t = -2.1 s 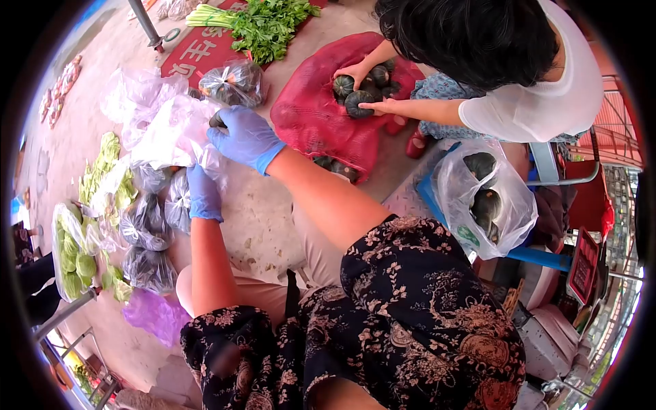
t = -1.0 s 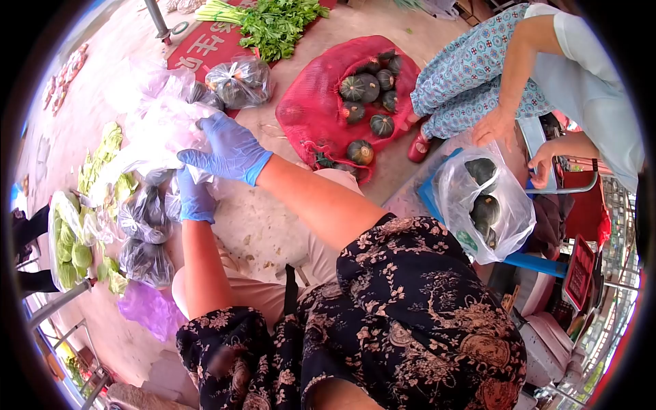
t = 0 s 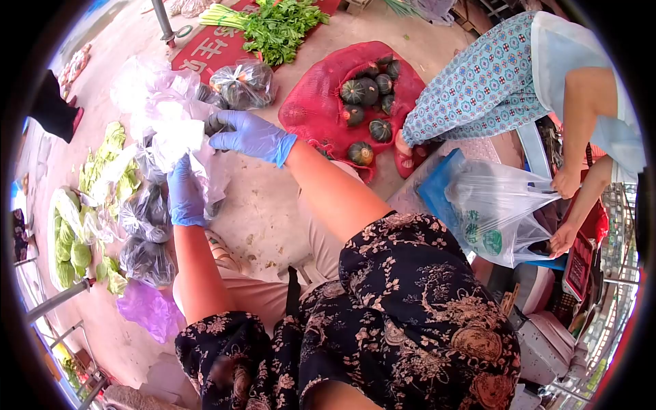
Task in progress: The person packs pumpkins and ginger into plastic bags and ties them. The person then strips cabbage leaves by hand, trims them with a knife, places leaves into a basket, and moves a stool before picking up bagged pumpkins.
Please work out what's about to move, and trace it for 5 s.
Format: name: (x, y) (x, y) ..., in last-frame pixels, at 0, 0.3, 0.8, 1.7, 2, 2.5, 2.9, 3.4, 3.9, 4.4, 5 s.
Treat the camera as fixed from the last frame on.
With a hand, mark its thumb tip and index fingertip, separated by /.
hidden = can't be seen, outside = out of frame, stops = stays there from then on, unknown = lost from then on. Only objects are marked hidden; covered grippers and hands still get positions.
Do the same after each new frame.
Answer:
crumpled clear plastic bag: (195, 164) (258, 137) (296, 105) (310, 122) (313, 120) (324, 106) (353, 113) (302, 116) (293, 131) (307, 133) (314, 139)
white plastic sheet: (174, 133) (244, 104) (325, 90) (294, 104) (295, 102) (303, 92) (321, 87) (297, 94) (289, 104) (291, 106) (292, 113)
brown rotten pumpkin chunk: hidden hidden hidden hidden hidden hidden hidden (372, 102) (358, 112) (362, 166) hidden
left hand: (185, 151)/(191, 142) (251, 126)/(256, 122) (296, 103)/(293, 102) (308, 125)/(303, 122) (310, 124)/(308, 122) (319, 104)/(318, 103) (347, 113)/(348, 107) (298, 110)/(298, 111) (283, 127)/(282, 126) (302, 135)/(299, 134) (308, 143)/(306, 141)
right hand: (214, 139)/(203, 127) (351, 83)/(342, 84) (335, 108)/(347, 101) (354, 101)/(354, 98) (369, 107)/(373, 103) (375, 110)/(382, 101) (373, 106)/(382, 99) (373, 105)/(376, 101) (358, 104)/(353, 110) (359, 157)/(361, 159) (345, 163)/(355, 164)

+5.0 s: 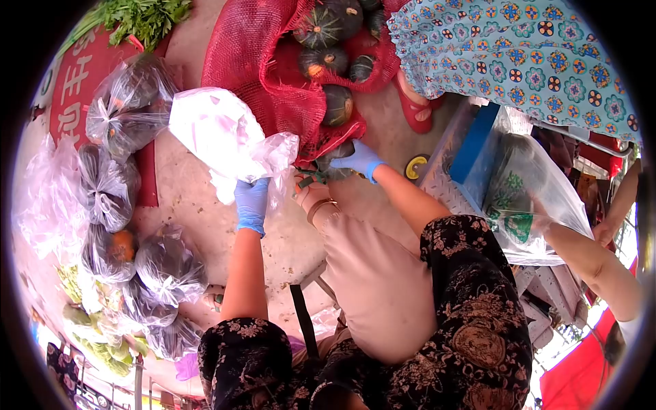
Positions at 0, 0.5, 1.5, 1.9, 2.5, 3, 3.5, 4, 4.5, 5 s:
red mesh sack: (272, 72) (272, 72) (272, 72) (272, 72) (272, 72) (272, 72) (272, 72) (265, 83) stops
crumpled clear plastic bag: (272, 156) (304, 156) (253, 176) (264, 184) (286, 179) (257, 164) (268, 173) (272, 177) (290, 162) (291, 159)
white plastic sheet: (215, 128) (224, 134) (214, 134) (216, 142) (219, 147) (192, 144) (194, 147) (196, 148) (201, 137) (203, 126)
brown rotten pumpkin chunk: hidden hidden (354, 157) hidden hidden hidden (328, 106) (349, 160) (345, 140) (370, 139)
small dark green pumpkin: (336, 159) (340, 150) (281, 79) (281, 79) (281, 79) (281, 79) hidden hidden hidden hidden
striped green pumpkin: hidden hidden hidden hidden hidden (341, 117) (291, 65) (281, 64) stops
left hand: (266, 172)/(261, 164) (297, 172)/(273, 156) (240, 165)/(239, 161) (253, 169)/(258, 168) (271, 156)/(275, 157) (238, 144)/(234, 138) (254, 152)/(251, 147) (258, 153)/(256, 147) (284, 142)/(282, 139) (286, 135)/(282, 135)
right hand: (334, 164)/(345, 147) (335, 163)/(337, 141) (328, 139)/(334, 137) (299, 139)/(300, 137) (286, 143)/(289, 135) (343, 137)/(358, 100) (317, 70)/(312, 78) (339, 136)/(342, 136) (329, 116)/(332, 116) (336, 124)/(342, 129)

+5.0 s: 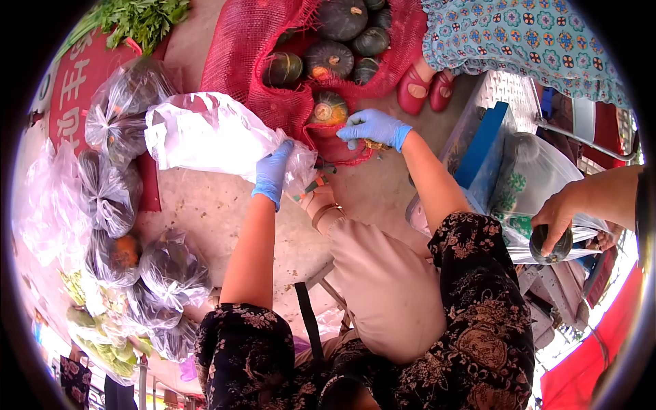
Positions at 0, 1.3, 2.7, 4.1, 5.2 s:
red mesh sack: (269, 82) (270, 86) (257, 51) (364, 186) (287, 362)
crumpled clear plastic bag: (295, 164) (283, 170) hidden (208, 364) outside
white plastic sheet: (205, 131) (193, 148) hidden outside outside
brown rotten pumpkin chunk: (375, 145) (341, 109) (177, 213) (270, 247) (235, 402)
green and orange pumpkin: (328, 110) (322, 39) hidden (325, 52) (325, 52)
left hand: (290, 140)/(286, 139) (269, 152)/(264, 150) (102, 147)/(115, 114) (186, 369)/(186, 348) outside/(221, 405)
right hand: (341, 129)/(347, 134) (321, 85)/(322, 83) (121, 176)/(120, 188) (188, 236)/(185, 205) outside/(182, 396)

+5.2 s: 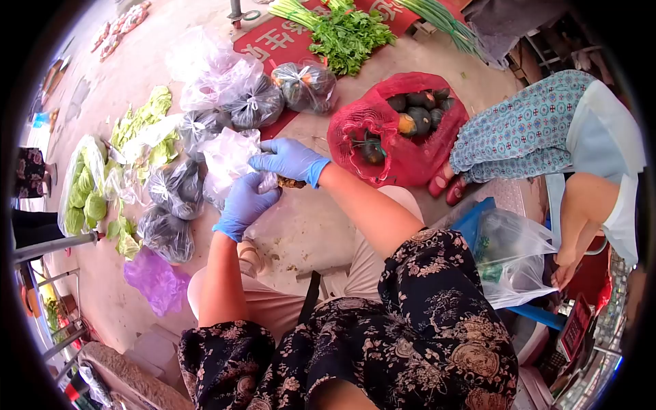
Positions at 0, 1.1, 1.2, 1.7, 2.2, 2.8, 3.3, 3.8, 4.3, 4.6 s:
crumpled clear plastic bag: (241, 169) (292, 193) (294, 191) (343, 172) (364, 168) (316, 143) (260, 156) (263, 162) (328, 145) (316, 143)
white plastic sheet: (226, 154) (311, 121) (312, 125) (333, 142) (381, 137) (342, 153) (342, 153) (340, 166) (349, 159) (348, 162)
clear plastic wrapper: hidden (347, 69) (347, 66) (397, 73) (436, 92) (385, 112) stops
brown rotten pumpkin chunk: (291, 181) (372, 112) (375, 109) (425, 116) (417, 124) (363, 131) (362, 135) (361, 138) (362, 151) (358, 156)
left hand: (279, 188)/(273, 179) (286, 201)/(288, 190) (287, 199)/(289, 189) (339, 179)/(343, 165) (360, 173)/(362, 160) (302, 124)/(306, 120) (250, 142)/(262, 137) (246, 145)/(254, 137) (316, 128)/(323, 126) (309, 129)/(313, 127)
right hand: (254, 161)/(258, 151) (371, 84)/(355, 85) (374, 82)/(358, 84) (433, 93)/(425, 95) (415, 98)/(422, 97) (343, 101)/(338, 97) (270, 161)/(276, 145) (358, 122)/(357, 127) (361, 135)/(370, 143) (359, 142)/(367, 145)

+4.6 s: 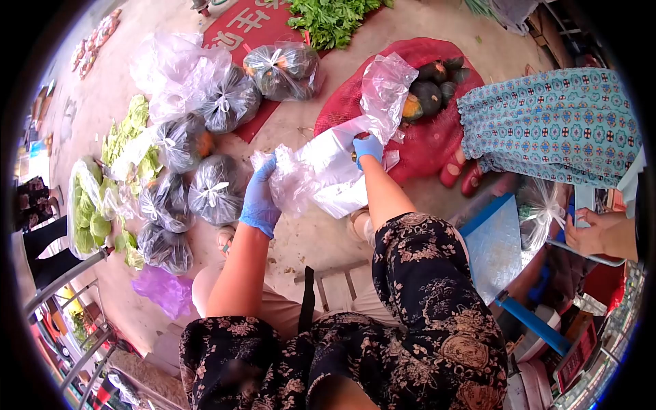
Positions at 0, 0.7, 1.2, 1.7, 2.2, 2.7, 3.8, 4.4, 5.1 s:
crumpled clear plastic bag: (289, 177) (232, 238) (227, 363) (216, 367) (181, 334) outside outside outside (278, 396)
white plastic sheet: (343, 164) (321, 189) stops
brown rotten pumpkin chunk: (355, 156) (278, 193) (202, 344) (189, 362) (152, 322) outside hidden hidden hidden
large clear plastic bag: hidden hidden hidden hidden hidden (302, 349) (302, 349) (302, 349) (300, 368)
left hand: (275, 161)/(283, 153) (228, 234)/(229, 211) (205, 357)/(206, 346) (197, 363)/(194, 355) (154, 324)/(150, 308) outside outside outside/(289, 405) (304, 373)/(303, 366)
right hand: (355, 140)/(365, 141) (272, 179)/(258, 179) (191, 335)/(182, 325) (184, 368)/(177, 362) (149, 323)/(128, 313) outside/(203, 407) outside outside (274, 398)/(269, 391)

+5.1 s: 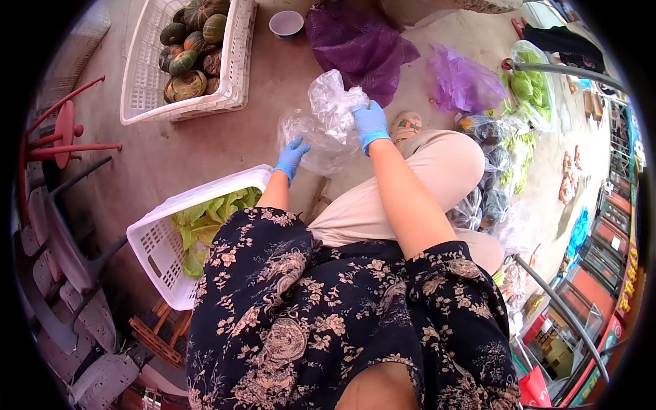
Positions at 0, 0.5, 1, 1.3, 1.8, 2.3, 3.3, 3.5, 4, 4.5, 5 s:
crumpled clear plastic bag: (336, 105) (380, 112) (557, 200) (532, 224) (528, 227) (511, 211) (503, 205) (495, 227) (503, 228) (503, 211) (532, 163)
large clear plastic bag: (313, 143) (351, 139) (499, 184) (490, 217) (494, 197) (469, 227) (482, 206) (467, 227) (488, 211) (498, 197) (517, 168)
left hand: (306, 144)/(303, 139) (295, 98)/(329, 78) (540, 165)/(550, 125) (519, 205)/(518, 195) (521, 172)/(518, 167) (518, 229)/(513, 214) (485, 205)/(494, 193) (479, 226)/(490, 220) (488, 218)/(489, 197) (507, 207)/(508, 194) (536, 159)/(530, 149)
right hand: (352, 106)/(356, 104) (376, 115)/(371, 81) (552, 205)/(554, 188) (526, 231)/(528, 218) (523, 235)/(525, 225) (489, 209)/(491, 203) (509, 218)/(502, 199) (501, 235)/(491, 207) (515, 224)/(514, 221) (509, 204)/(502, 200) (538, 157)/(530, 149)

